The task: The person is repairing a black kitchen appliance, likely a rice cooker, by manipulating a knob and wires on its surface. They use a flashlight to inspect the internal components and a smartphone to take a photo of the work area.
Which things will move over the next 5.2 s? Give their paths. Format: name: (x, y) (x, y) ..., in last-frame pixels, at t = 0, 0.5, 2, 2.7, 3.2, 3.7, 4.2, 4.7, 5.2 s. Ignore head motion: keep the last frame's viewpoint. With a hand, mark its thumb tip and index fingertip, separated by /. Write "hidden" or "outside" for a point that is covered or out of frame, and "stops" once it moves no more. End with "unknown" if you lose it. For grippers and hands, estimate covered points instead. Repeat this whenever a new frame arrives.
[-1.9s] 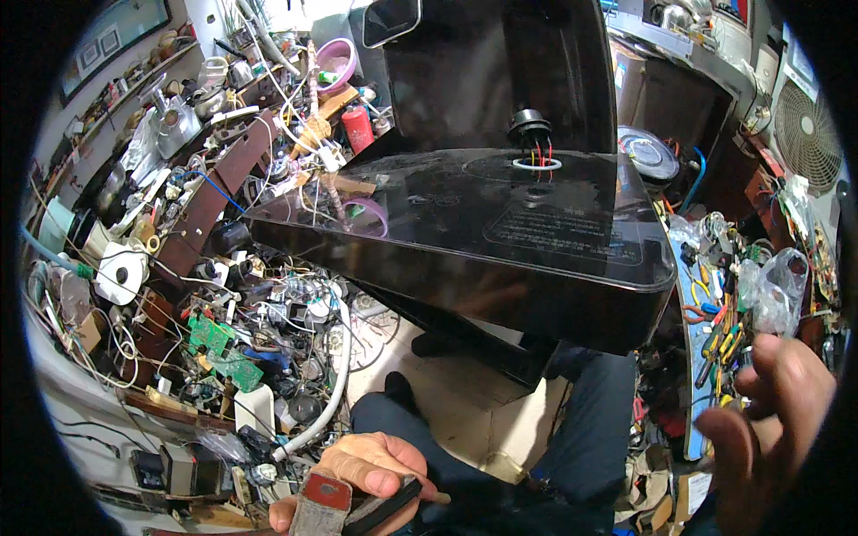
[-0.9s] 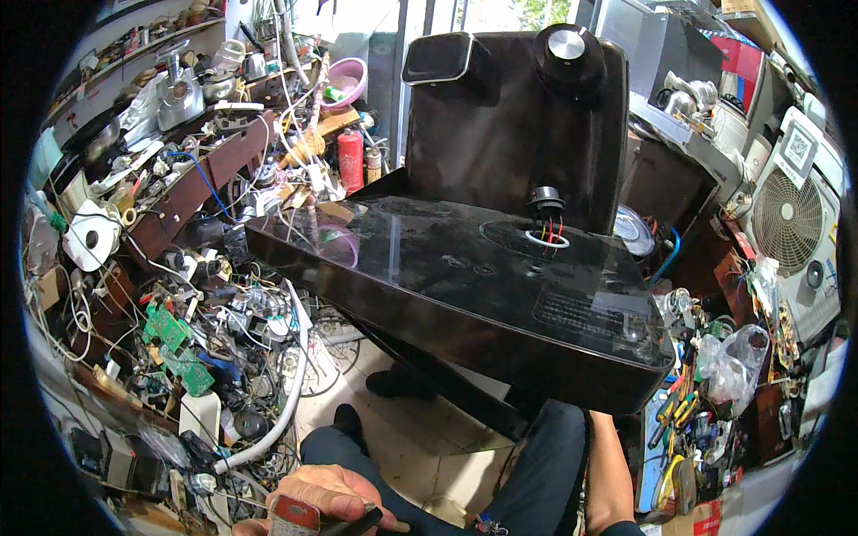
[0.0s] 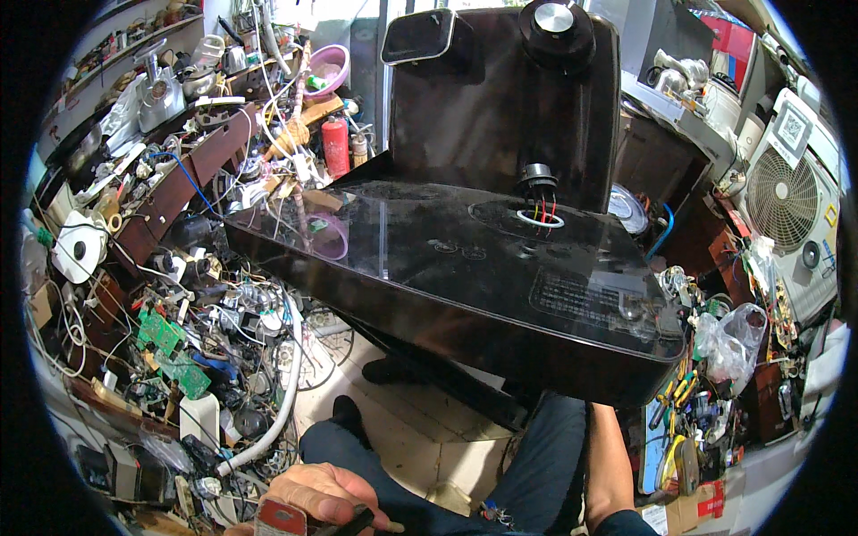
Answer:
smartphone in brown flip case: (311, 523) (317, 515) (280, 509) (266, 501) (267, 499) (258, 491) (264, 496) (272, 500) (265, 495)
left hand: (341, 507)/(356, 504) (241, 522)/(244, 485) outside/(232, 485) outside/(219, 463) (242, 488)/(245, 445) (248, 520)/(229, 450) (301, 471)/(321, 486) (287, 466)/(303, 490) (260, 515)/(304, 516)
right hand: (571, 359)/(578, 350) (595, 347)/(589, 355) (584, 181)/(574, 156) (544, 182)/(533, 170) (543, 180)/(531, 172) (543, 180)/(528, 167) (543, 190)/(530, 166) (540, 181)/(528, 165) (554, 192)/(533, 160)

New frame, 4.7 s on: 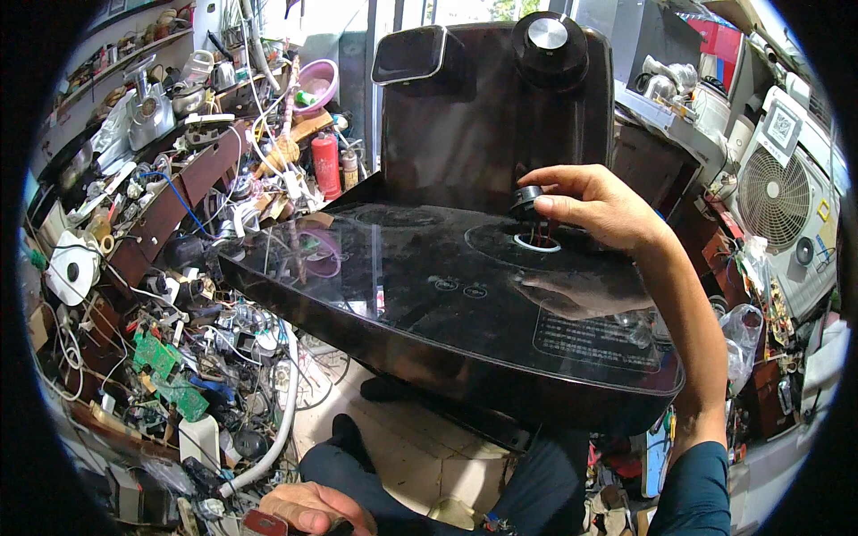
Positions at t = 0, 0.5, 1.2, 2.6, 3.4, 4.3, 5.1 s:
round black connector with colored wires: (528, 202) (538, 211) (539, 220) (533, 211) (533, 202) (533, 204) (534, 210)
left hand: (294, 493)/(312, 515) outside (289, 524)/(338, 516) outside/(290, 523) (260, 507)/outside (308, 507)/outside (304, 506)/(345, 522)
right hand: (537, 205)/(523, 188) (552, 217)/(529, 183) (562, 245)/(530, 180) (543, 237)/(514, 190) (532, 189)/(513, 193) stops

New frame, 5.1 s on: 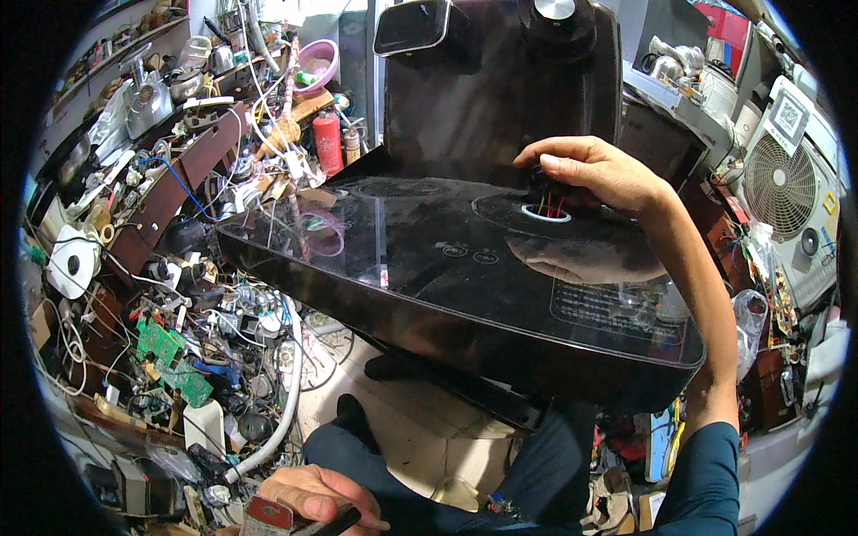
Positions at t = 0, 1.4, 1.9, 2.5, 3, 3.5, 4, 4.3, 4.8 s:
left hand: (306, 491)/(349, 508) (285, 483)/(331, 507) (283, 491)/(267, 535) (290, 481)/outside (303, 480)/(305, 533) outside/(249, 481) (271, 522)/(274, 511) (276, 513)/(274, 494) (293, 499)/(301, 469)
right hand: (539, 157)/(520, 167) (579, 205)/(531, 174) (565, 204)/(529, 166) (557, 199)/(521, 153) (559, 203)/(521, 158) (558, 202)/(518, 157) (559, 203)/(519, 158) (547, 194)/(517, 159) (542, 171)/(521, 156)

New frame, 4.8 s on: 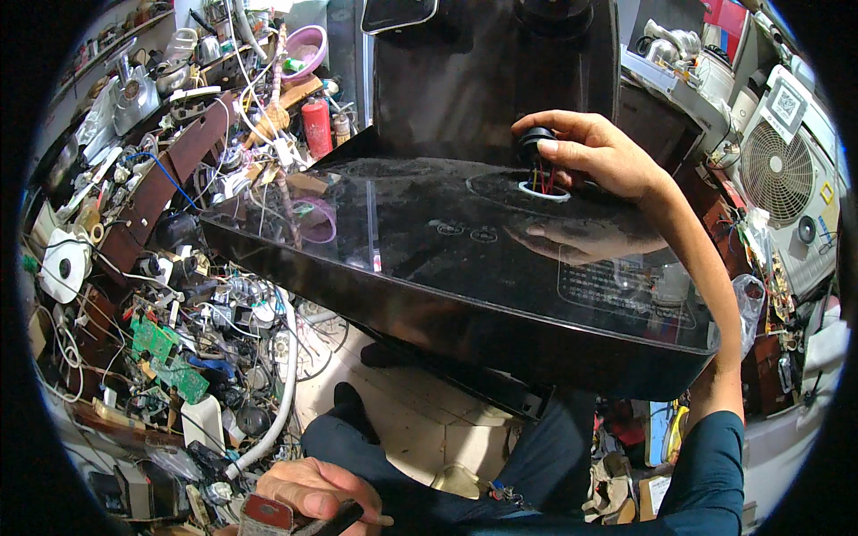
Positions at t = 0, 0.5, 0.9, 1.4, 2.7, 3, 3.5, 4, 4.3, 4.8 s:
smartphone in brown flip case: (298, 519) (288, 523) (302, 515) (304, 513) outside outside outside outside outside outside
left hand: (291, 499)/(297, 467) (308, 496)/(320, 453) (292, 483)/(360, 515) (263, 496)/(271, 478) outside outside unknown
right hand: (540, 147)/(518, 133) (541, 130)/(513, 136) (547, 130)/(515, 134) (550, 132)/(522, 131) (643, 134)/(623, 110) (692, 279)/(688, 252) (575, 421)/(568, 402) (543, 467)/(541, 444) (586, 518)/(569, 480) outside/(682, 529)

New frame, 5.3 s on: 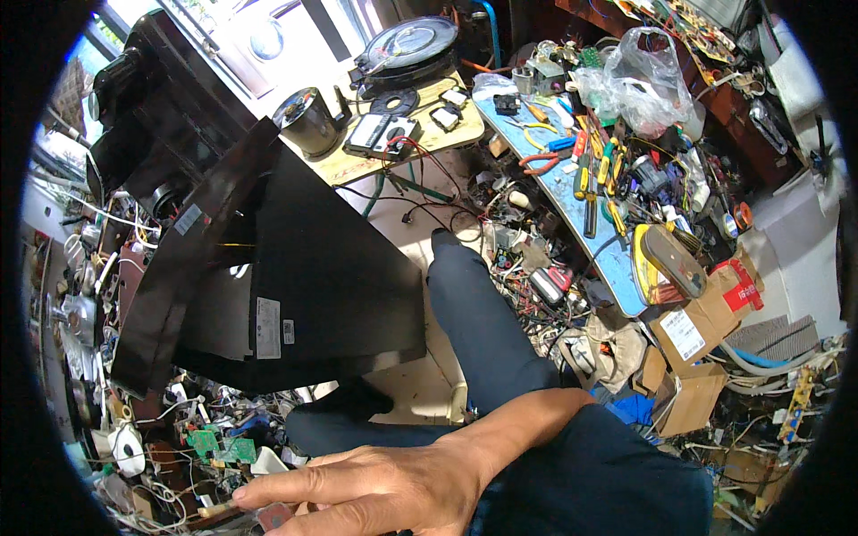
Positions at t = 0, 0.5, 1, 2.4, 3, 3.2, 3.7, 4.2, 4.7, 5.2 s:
smartphone in brown flip case: (282, 519) (288, 523) (287, 520) outside (373, 531) (346, 465) (414, 355) (458, 342) (577, 328) (676, 263)
left hand: (251, 518)/(270, 474) (250, 516)/(273, 471) (249, 517)/(273, 470) outside/(314, 521) outside/(335, 482) (317, 514)/(363, 434) (397, 393)/(421, 334) (425, 369)/(447, 319) (557, 376)/(535, 317) (602, 396)/(605, 339)
right hand: outside outside outside outside (394, 532)/(321, 461) (409, 492)/(360, 403) (462, 400)/(463, 315) (494, 370)/(505, 297) (603, 347)/(582, 290) (680, 275)/(689, 246)

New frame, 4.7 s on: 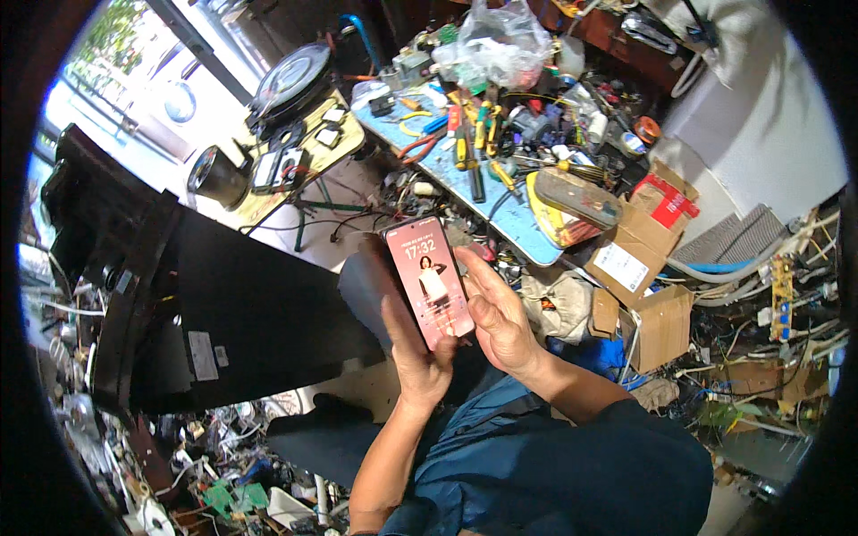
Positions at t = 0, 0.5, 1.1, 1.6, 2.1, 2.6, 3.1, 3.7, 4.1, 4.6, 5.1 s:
round black connector with colored wires: (103, 268) (103, 268) (103, 268) (103, 268) (114, 273) (118, 284) stops
smartphone in brown flip case: (422, 285) (571, 198) (585, 179) (545, 185) stops
left hand: (453, 340)/(422, 290) (526, 350)/(507, 293) (342, 455)/(325, 434) (85, 310)/(83, 291) (111, 267)/(123, 256) (107, 269)/(123, 264) (109, 272)/(126, 265) (115, 296)/(124, 265) stops
right hand: (475, 299)/(459, 252) (584, 209)/(589, 178) (607, 178)/(603, 157) (403, 235)/(391, 216) (400, 244)/(389, 230) (390, 257)/(381, 244) (388, 264)/(380, 252) (392, 264)/(385, 252) (403, 268)/(395, 255) stops

